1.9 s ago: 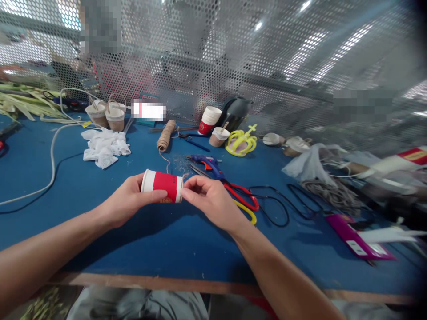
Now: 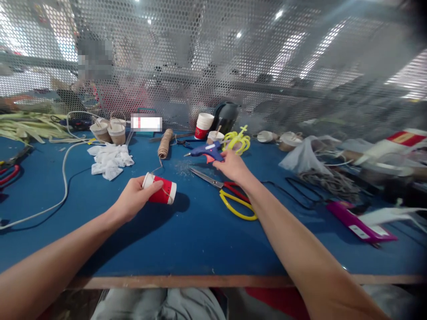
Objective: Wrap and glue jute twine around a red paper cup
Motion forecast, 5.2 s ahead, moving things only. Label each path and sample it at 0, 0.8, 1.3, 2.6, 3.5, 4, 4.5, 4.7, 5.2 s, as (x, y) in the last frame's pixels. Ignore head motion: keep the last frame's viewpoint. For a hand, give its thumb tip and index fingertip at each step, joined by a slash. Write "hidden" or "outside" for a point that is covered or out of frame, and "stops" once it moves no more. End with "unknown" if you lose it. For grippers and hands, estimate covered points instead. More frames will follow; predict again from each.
blue hot glue gun: (211, 152) (214, 190) (212, 192) (214, 192) (219, 188) (219, 189) (221, 186) (222, 185) (224, 184)
left hand: (165, 181)/(163, 187) (159, 175)/(159, 181) stops
right hand: (213, 164)/(214, 162) (202, 197)/(204, 200) (204, 203)/(202, 207) (201, 200)/(208, 207) (206, 198)/(216, 209) (204, 199)/(212, 209) (205, 196)/(216, 209) (206, 195)/(217, 208) (207, 193)/(217, 206)

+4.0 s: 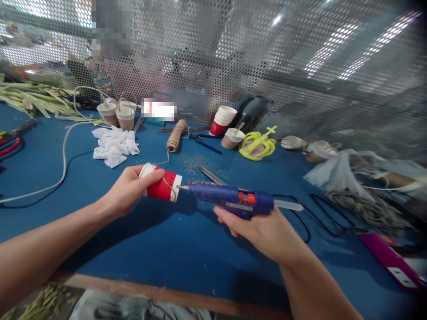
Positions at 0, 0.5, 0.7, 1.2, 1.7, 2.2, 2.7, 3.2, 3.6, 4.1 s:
blue hot glue gun: (235, 199) (238, 196) (240, 195) (243, 194) (237, 199) (237, 198) (240, 196) (239, 193) stops
right hand: (216, 209)/(224, 222) (217, 205)/(229, 223) (219, 205)/(230, 223) (222, 202)/(232, 221) (217, 209)/(226, 223) (216, 207)/(225, 221) (218, 205)/(224, 221) (220, 203)/(226, 220) stops

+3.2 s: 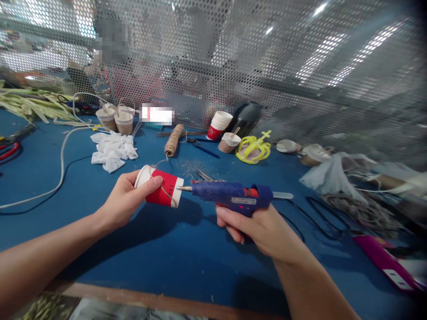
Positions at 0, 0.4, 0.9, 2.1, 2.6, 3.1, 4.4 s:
red and white paper cup: (161, 188) (161, 187) (160, 188) (161, 191) (160, 189) (159, 188) (168, 206)
blue hot glue gun: (236, 196) (235, 196) (234, 194) (235, 192) (232, 176) (222, 167) (223, 174)
jute twine strand: (161, 185) (162, 186) (161, 186) (162, 187) (161, 185) (161, 184) (185, 186)
left hand: (162, 178)/(164, 183) (162, 177)/(162, 184) (161, 180)/(164, 184) (164, 178)/(164, 184) (163, 178)/(163, 183) (164, 176)/(162, 183) (175, 185)/(171, 200)
right hand: (216, 207)/(223, 224) (215, 208)/(222, 224) (216, 205)/(222, 222) (216, 203)/(219, 217) (222, 181)/(225, 188) (221, 166)/(229, 176) (188, 192)/(185, 189)

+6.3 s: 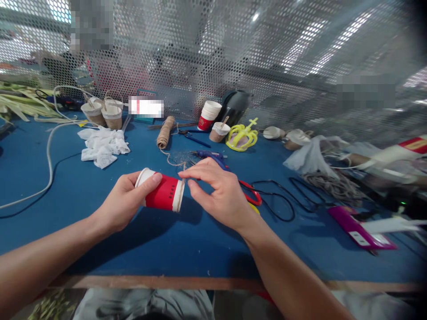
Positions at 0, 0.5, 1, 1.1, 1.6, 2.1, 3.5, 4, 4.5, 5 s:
red and white paper cup: (161, 191) (160, 190) (161, 191) (161, 191) (161, 192) (161, 191) (164, 162) (164, 161) (163, 170) (157, 189)
jute twine strand: (183, 173) (183, 173) (185, 173) (186, 173) (185, 174) (183, 174) (183, 168) (183, 166) (183, 166) (170, 173)
left hand: (165, 175)/(163, 186) (163, 172)/(163, 185) (164, 173)/(163, 186) (164, 173)/(163, 186) (164, 174)/(164, 187) (162, 173)/(163, 183) (170, 179)/(162, 182) (165, 177)/(161, 181) (147, 157)/(138, 146) (162, 180)/(164, 168)
right hand: (191, 180)/(178, 177) (188, 181)/(178, 177) (192, 177)/(180, 175) (192, 177)/(181, 175) (190, 177)/(180, 177) (190, 180)/(178, 180) (187, 171)/(181, 167) (189, 171)/(180, 167) (192, 173)/(180, 167) (181, 183)/(169, 180)

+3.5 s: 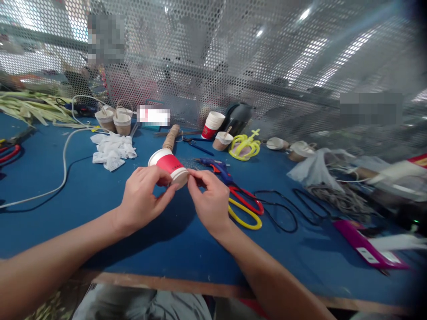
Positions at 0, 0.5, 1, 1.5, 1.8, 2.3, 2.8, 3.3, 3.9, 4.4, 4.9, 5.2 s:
red and white paper cup: (169, 167) (170, 166) (169, 174) (162, 192) (163, 192) (165, 192) (167, 196) (164, 189) (163, 188) (162, 186) stops
blue hot glue gun: (219, 169) (219, 169) (219, 169) (219, 169) (219, 169) (219, 169) (219, 169) (219, 169) (228, 158) (230, 172) (229, 188) (229, 189)
jute twine strand: (187, 173) (187, 172) (187, 171) (175, 177) (176, 177) (177, 179) (174, 183) (169, 178) stops
left hand: (175, 183)/(168, 185) (170, 181)/(167, 184) (155, 161)/(148, 152) (168, 183)/(170, 172) (169, 184)/(170, 176) (172, 189)/(175, 175) (174, 194)/(179, 185) (170, 186)/(173, 182) (170, 182)/(172, 180) (168, 179)/(170, 177) stops
right hand: (191, 176)/(185, 173) (193, 176)/(185, 172) (195, 179)/(185, 173) (185, 188)/(174, 184) (185, 187)/(176, 184) (188, 182)/(177, 180) (188, 178)/(172, 184) (227, 161)/(227, 165) (219, 173)/(220, 175) (216, 187)/(209, 187) (212, 197)/(220, 207) (212, 199)/(221, 209)

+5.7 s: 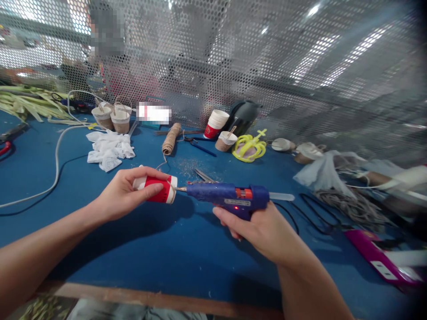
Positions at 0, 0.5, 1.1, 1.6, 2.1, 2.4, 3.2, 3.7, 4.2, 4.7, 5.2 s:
blue hot glue gun: (232, 197) (232, 197) (236, 194) (239, 198) (239, 197) (241, 194) (242, 195) (244, 197) (245, 194) (242, 195) (241, 192)
left hand: (164, 185)/(168, 180) (164, 186)/(168, 181) (163, 186)/(169, 180) (162, 190)/(170, 185) (162, 195)/(171, 188) (162, 196)/(171, 189) (163, 199)/(172, 192) (164, 197)/(171, 190) stops
right hand: (213, 208)/(222, 219) (214, 208)/(224, 221) (216, 205)/(224, 218) (219, 206)/(227, 218) (220, 207)/(231, 221) (222, 205)/(231, 219) (222, 205)/(231, 221) (223, 209)/(235, 224) (222, 203)/(236, 219) (221, 206)/(231, 218) (221, 202)/(226, 211)

